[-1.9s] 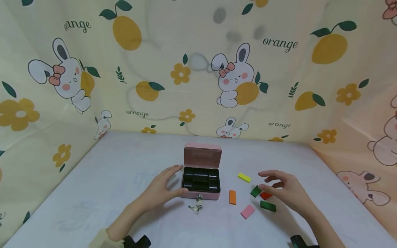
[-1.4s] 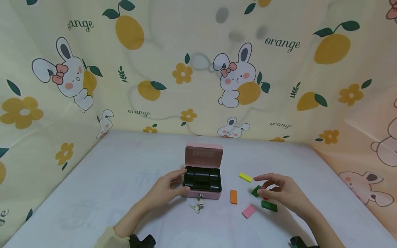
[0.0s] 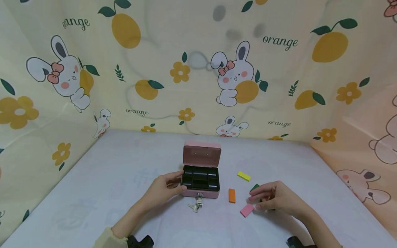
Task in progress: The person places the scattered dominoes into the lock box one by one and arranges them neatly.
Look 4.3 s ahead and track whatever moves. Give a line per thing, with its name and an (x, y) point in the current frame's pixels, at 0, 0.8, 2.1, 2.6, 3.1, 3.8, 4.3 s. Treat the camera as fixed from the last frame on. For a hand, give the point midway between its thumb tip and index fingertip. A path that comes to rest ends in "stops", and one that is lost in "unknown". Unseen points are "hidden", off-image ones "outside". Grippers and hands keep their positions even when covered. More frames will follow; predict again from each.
pink domino: (247, 210) (247, 210) (247, 208) (246, 206) (245, 190) (223, 179) (211, 177)
right hand: (256, 200) (255, 203) (255, 203) (256, 200) (254, 186) (232, 178) (220, 175)

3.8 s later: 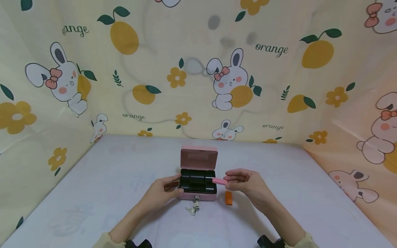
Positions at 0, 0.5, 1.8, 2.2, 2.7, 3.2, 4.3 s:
pink domino: (220, 181) (208, 179) (197, 178) stops
right hand: (228, 179) (217, 177) (206, 177) (206, 177) (207, 177) (207, 177) (248, 178)

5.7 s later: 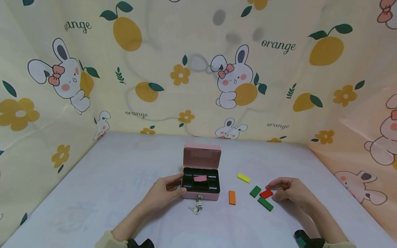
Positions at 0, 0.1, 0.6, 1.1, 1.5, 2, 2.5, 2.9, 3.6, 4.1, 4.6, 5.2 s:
red domino: (266, 194) (266, 194) (266, 194) (266, 193) (267, 189) (264, 183) (259, 182) (253, 180) (207, 172) (203, 174) (201, 177) (200, 179)
right hand: (273, 191) (273, 191) (273, 192) (274, 192) (275, 188) (272, 183) (266, 181) (260, 179) (216, 173) (212, 173) stops

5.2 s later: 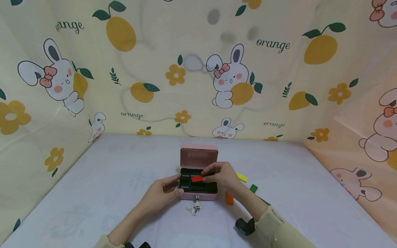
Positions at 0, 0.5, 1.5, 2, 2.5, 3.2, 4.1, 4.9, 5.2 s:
right hand: (206, 175) (205, 175) (207, 176) (218, 174) (237, 176) (260, 174) (260, 183) (257, 189) (259, 188)

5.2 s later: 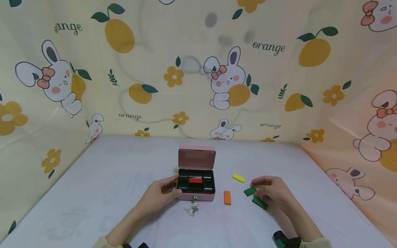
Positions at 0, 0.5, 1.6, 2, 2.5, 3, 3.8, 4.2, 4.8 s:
green domino: (250, 191) (247, 192) (246, 190) (246, 190) (245, 187) (244, 185) (241, 184) (240, 184) (234, 186)
right hand: (256, 188) (256, 191) (253, 189) (253, 189) (252, 187) (252, 186) (250, 184) (248, 184) (243, 186)

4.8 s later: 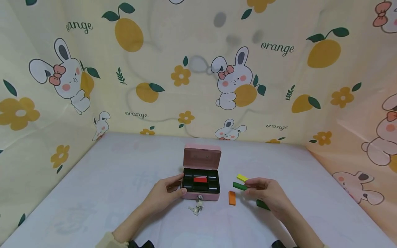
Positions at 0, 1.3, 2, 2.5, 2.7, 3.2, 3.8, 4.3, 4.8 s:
green domino: (240, 186) (231, 185) (215, 185) (207, 184) (207, 184) (206, 183) (203, 184) (201, 185) (200, 187)
right hand: (248, 187) (239, 186) (224, 186) (216, 185) (216, 184) (215, 184) (211, 184) stops

